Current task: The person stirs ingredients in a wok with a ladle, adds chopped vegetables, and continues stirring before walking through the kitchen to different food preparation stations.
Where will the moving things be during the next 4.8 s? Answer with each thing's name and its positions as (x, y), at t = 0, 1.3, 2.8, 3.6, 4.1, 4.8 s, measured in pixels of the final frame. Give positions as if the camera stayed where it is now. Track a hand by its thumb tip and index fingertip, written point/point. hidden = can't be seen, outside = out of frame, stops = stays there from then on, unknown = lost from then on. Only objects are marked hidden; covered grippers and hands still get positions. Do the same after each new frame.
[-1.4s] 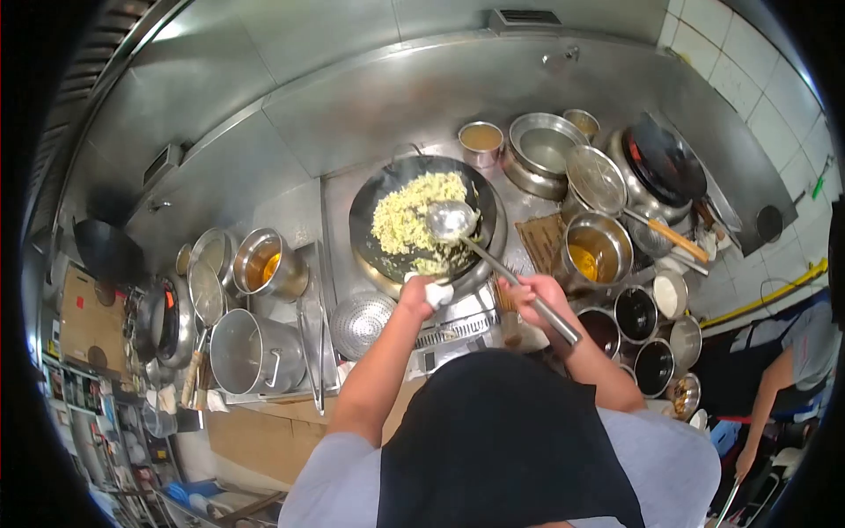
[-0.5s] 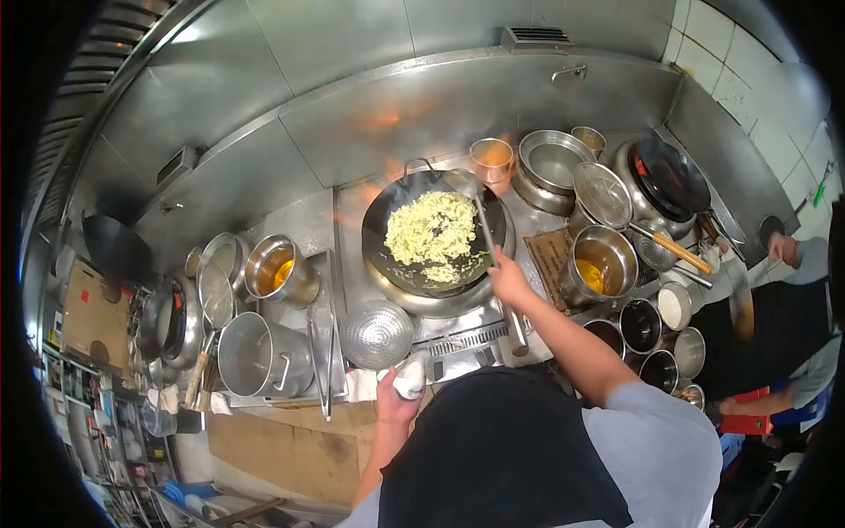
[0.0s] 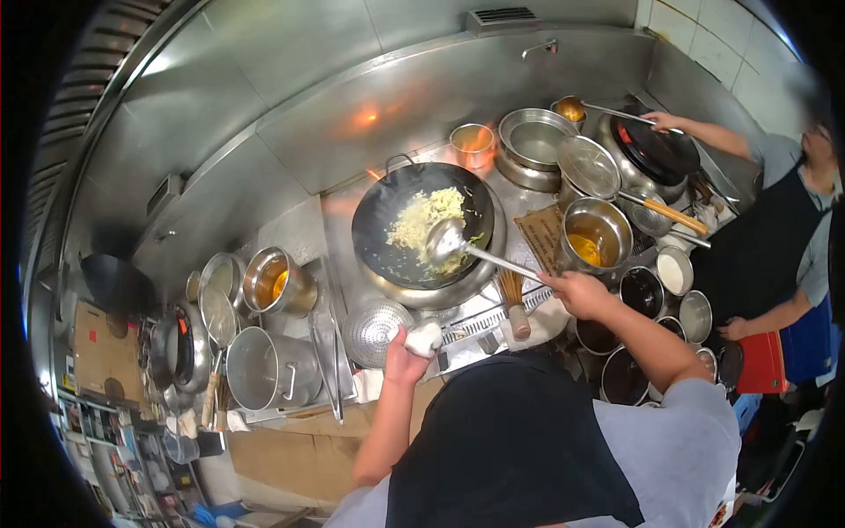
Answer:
black wok: (422, 226) (430, 262) (401, 291) (454, 398) outside (434, 524)
long-handled steel ladle: (502, 263) (523, 322) (431, 332) (468, 501) outside outside
folded white cloth: (424, 339) (452, 336) (409, 384) (379, 459) outside (335, 521)
stir-fried chopped vegetables: (425, 220) (434, 251) (414, 268) (479, 368) outside outside
left hand: (399, 325)/(421, 318) (444, 318)/(455, 314) (405, 370)/(418, 366) (386, 451)/(393, 448) outside (348, 527)/(358, 522)
right hand: (560, 300)/(538, 275) (573, 360)/(551, 326) (475, 390)/(466, 355) outside/(471, 508) outside outside

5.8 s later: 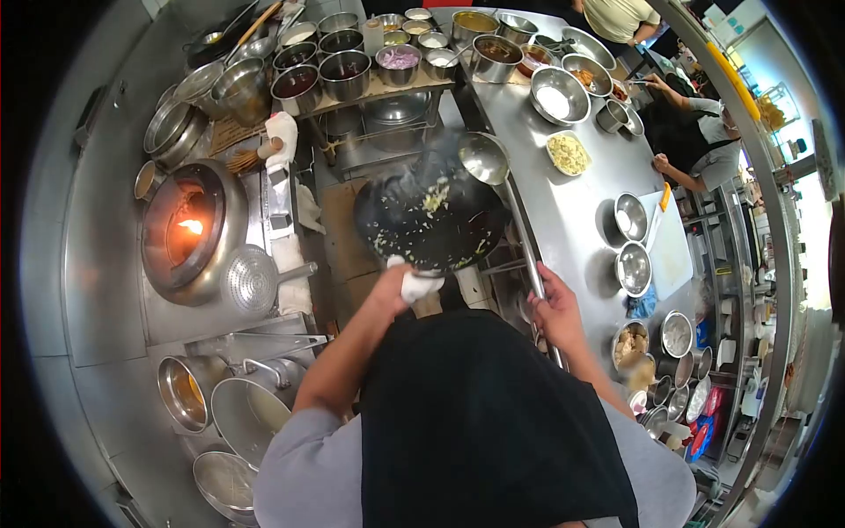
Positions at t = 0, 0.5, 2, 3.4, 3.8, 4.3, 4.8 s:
black wok: (430, 222) (407, 204) (254, 193) (200, 217) stops
long-handled steel ladle: (520, 231) (454, 238) (264, 139) (182, 125) (195, 101) (208, 105) (222, 184)
folded white cloth: (420, 284) (417, 292) (286, 250) (285, 191) (291, 194) stops
left hand: (416, 270)/(424, 265) (414, 282)/(398, 274) (273, 230)/(276, 229) (290, 177)/(275, 199) (277, 188)/(261, 210) (271, 202)/(257, 210) (286, 193)/(271, 202)
right hand: (534, 302)/(539, 264) (470, 261)/(463, 238) (340, 130)/(308, 107) (195, 121)/(188, 119) (188, 91)/(188, 94) (222, 69)/(217, 81) (233, 142)/(233, 154)

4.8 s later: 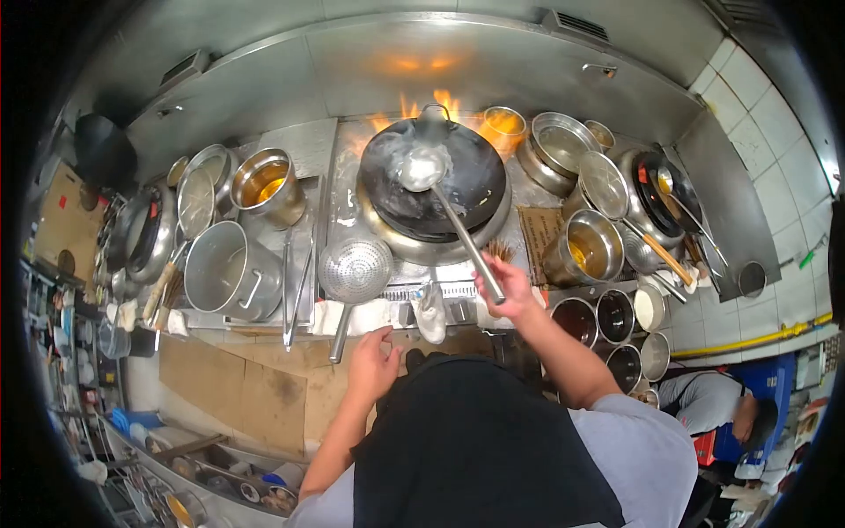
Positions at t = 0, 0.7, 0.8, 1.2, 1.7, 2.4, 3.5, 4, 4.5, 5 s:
left hand: (399, 350)/(391, 328) (385, 445)/(371, 429) (378, 454)/(363, 440) (310, 470)/(296, 460) (209, 492)/(207, 492) (128, 445)/(131, 449) (138, 373)/(141, 358) (185, 412)/(196, 401) (279, 424)/(304, 414) (342, 438)/(363, 429)
right hand: (497, 257)/(479, 257) (498, 359)/(501, 349) (496, 359)/(499, 352) (423, 339)/(432, 337) (286, 401)/(291, 402) (205, 366)/(210, 363) (172, 407)/(183, 413) (236, 474)/(253, 482) (264, 493)/(282, 502) (264, 466)/(278, 471)

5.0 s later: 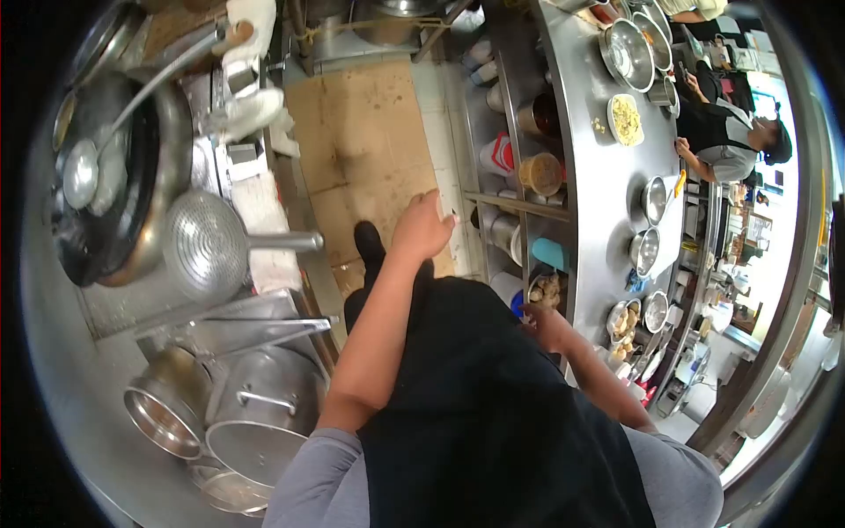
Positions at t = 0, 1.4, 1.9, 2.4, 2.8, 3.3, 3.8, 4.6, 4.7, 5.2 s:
left hand: (452, 220)/(433, 192) (419, 207)/(397, 201) (411, 212)/(388, 204) (414, 238)/(392, 230) (426, 361)/(399, 337) (480, 442)/(469, 436) (518, 470)/(520, 461) (519, 490)/(521, 484) (518, 482)/(521, 475) (515, 501)/(515, 497)
right hand: (520, 326)/(522, 306) (510, 131)/(508, 129) (504, 130)/(505, 133) (473, 128)/(471, 127) (452, 162)/(446, 159) (429, 376)/(404, 367) (488, 495)/(482, 488) outside outside (473, 506)/(468, 500)

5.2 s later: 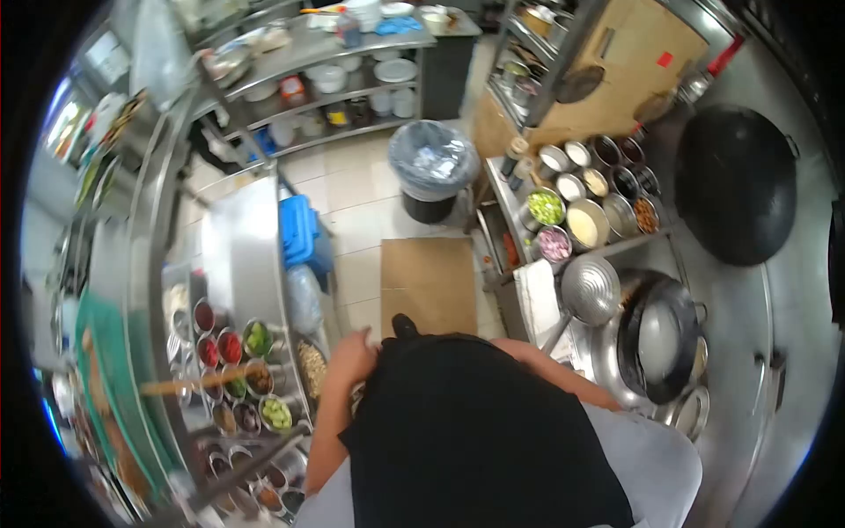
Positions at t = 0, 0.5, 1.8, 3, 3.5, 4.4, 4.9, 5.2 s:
left hand: (376, 346)/(366, 333) (297, 267)/(291, 261) (288, 102)/(287, 105) (397, 90)/(407, 95) (455, 202)/(473, 215) outside outside outside
right hand: (478, 359)/(473, 347) (447, 31)/(445, 54) outside (378, 107)/(391, 121) (401, 340)/(415, 365) (378, 413)/(376, 411) outside outside

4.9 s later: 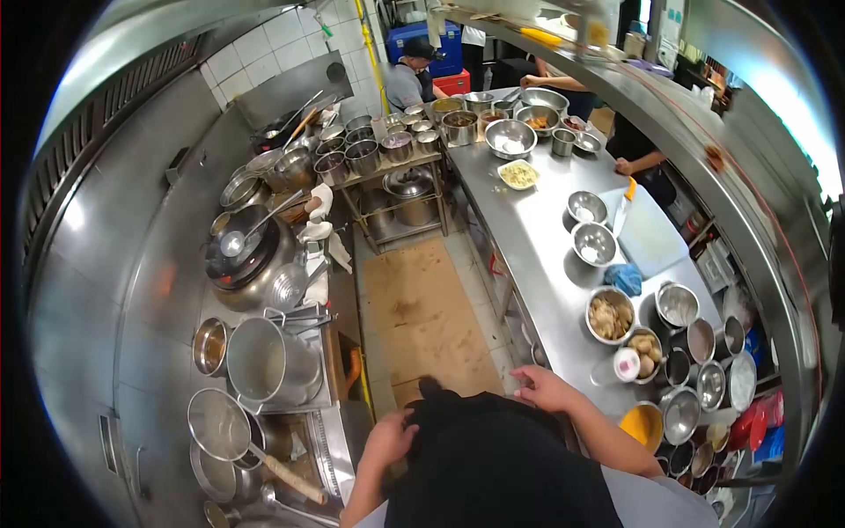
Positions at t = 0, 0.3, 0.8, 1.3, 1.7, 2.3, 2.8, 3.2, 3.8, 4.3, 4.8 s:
left hand: (420, 428)/(415, 411) (415, 338)/(417, 326) (407, 214)/(413, 207) (475, 259)/(487, 256) (529, 453)/(542, 459) outside unknown
right hand: (517, 396)/(515, 376) (502, 340)/(505, 329) (539, 388)/(539, 392) (502, 429)/(502, 432) (492, 527)/outside unknown

